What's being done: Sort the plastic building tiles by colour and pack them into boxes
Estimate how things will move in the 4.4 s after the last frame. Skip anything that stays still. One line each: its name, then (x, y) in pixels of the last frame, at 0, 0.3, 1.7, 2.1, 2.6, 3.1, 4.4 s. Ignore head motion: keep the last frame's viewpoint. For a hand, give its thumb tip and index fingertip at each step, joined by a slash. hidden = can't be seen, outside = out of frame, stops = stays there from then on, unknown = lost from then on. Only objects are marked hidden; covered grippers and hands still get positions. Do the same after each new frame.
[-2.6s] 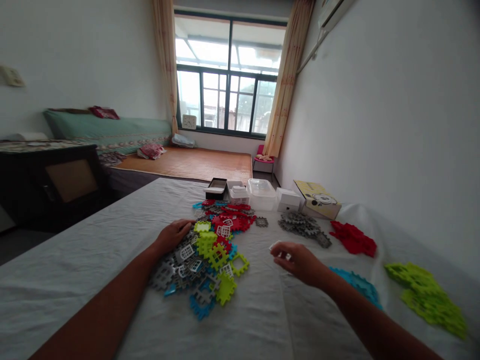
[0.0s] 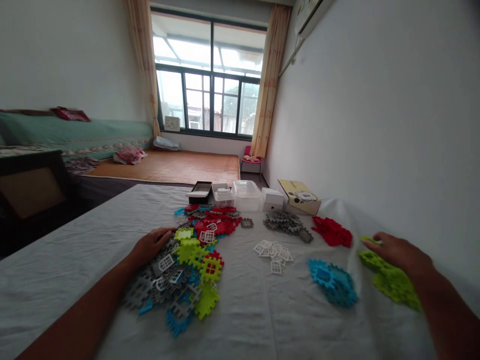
lime green solid square tile: (206, 299) (206, 299) (206, 299) (206, 299) (250, 269) (385, 254) hidden

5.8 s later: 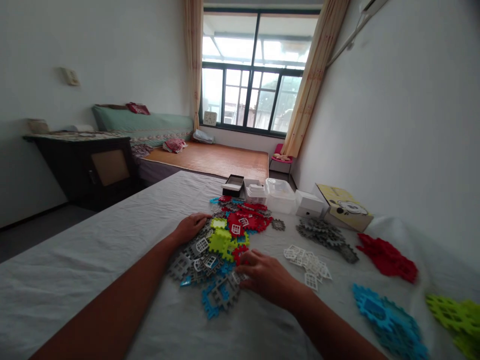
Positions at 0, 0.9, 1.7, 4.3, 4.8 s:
red toothed tile: (240, 255) (241, 255) (378, 245) hidden hidden
right hand: (241, 288)/(235, 278) (241, 270)/(236, 250) (375, 240)/(388, 235) unknown

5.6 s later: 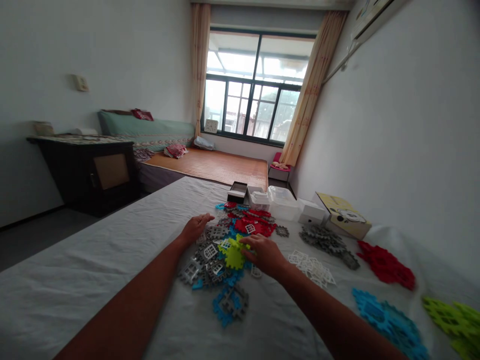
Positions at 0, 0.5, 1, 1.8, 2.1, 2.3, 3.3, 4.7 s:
lime green toothed tile: (252, 237) (267, 242) hidden hidden hidden hidden hidden hidden
lime green square frame tile: hidden (244, 245) (244, 245) (244, 245) (244, 245) (240, 245) (247, 251) (416, 283)
right hand: (244, 252)/(240, 245) (278, 242)/(275, 242) unknown

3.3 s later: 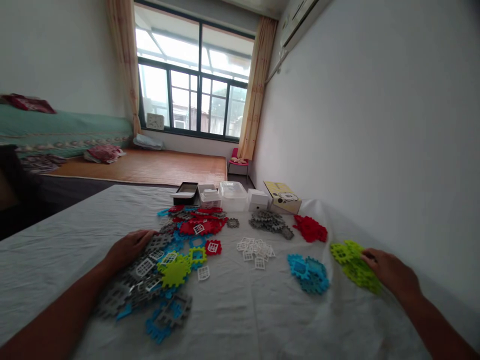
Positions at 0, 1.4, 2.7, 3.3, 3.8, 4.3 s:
lime green square frame tile: (197, 255) (326, 239) hidden hidden hidden hidden
red solid square tile: (213, 247) (213, 247) (302, 222) hidden hidden hidden
lime green solid gear tile: (175, 271) (175, 271) (175, 271) (181, 276) (193, 250) (198, 255)

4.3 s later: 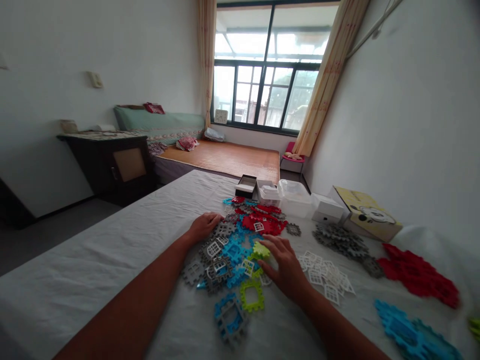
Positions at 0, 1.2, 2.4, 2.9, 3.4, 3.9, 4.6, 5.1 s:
lime green solid gear tile: (260, 251) (257, 246) (431, 263) outside hidden hidden hidden hidden
right hand: (260, 263)/(258, 245) (264, 257)/(260, 244) (428, 261)/(431, 256) outside outside (394, 274)/(378, 254) (277, 231)/(274, 223) (206, 344)/(196, 292)

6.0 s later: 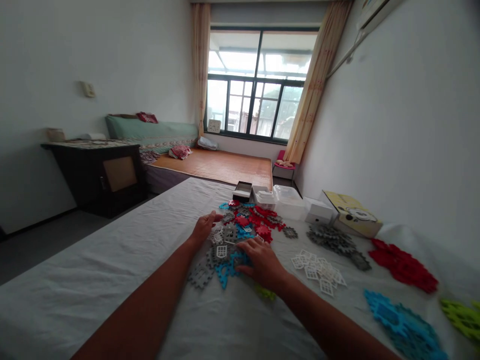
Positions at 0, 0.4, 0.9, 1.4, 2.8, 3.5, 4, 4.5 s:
small lime green frame tile: (258, 263) (258, 263) (258, 263) hidden (268, 259) (269, 262) (311, 262) outside
blue open square tile: hidden (248, 254) (252, 270) (252, 268) (391, 314) stops
left hand: (216, 212)/(223, 218) (218, 212)/(224, 219) (220, 213)/(224, 220) (222, 215)/(225, 222) (224, 218)/(227, 224) stops
right hand: (239, 268)/(238, 249) (251, 250)/(251, 247) (267, 250)/(265, 244) (256, 288)/(251, 257) (273, 270)/(267, 250) (271, 270)/(270, 255) (312, 274)/(308, 255) outside

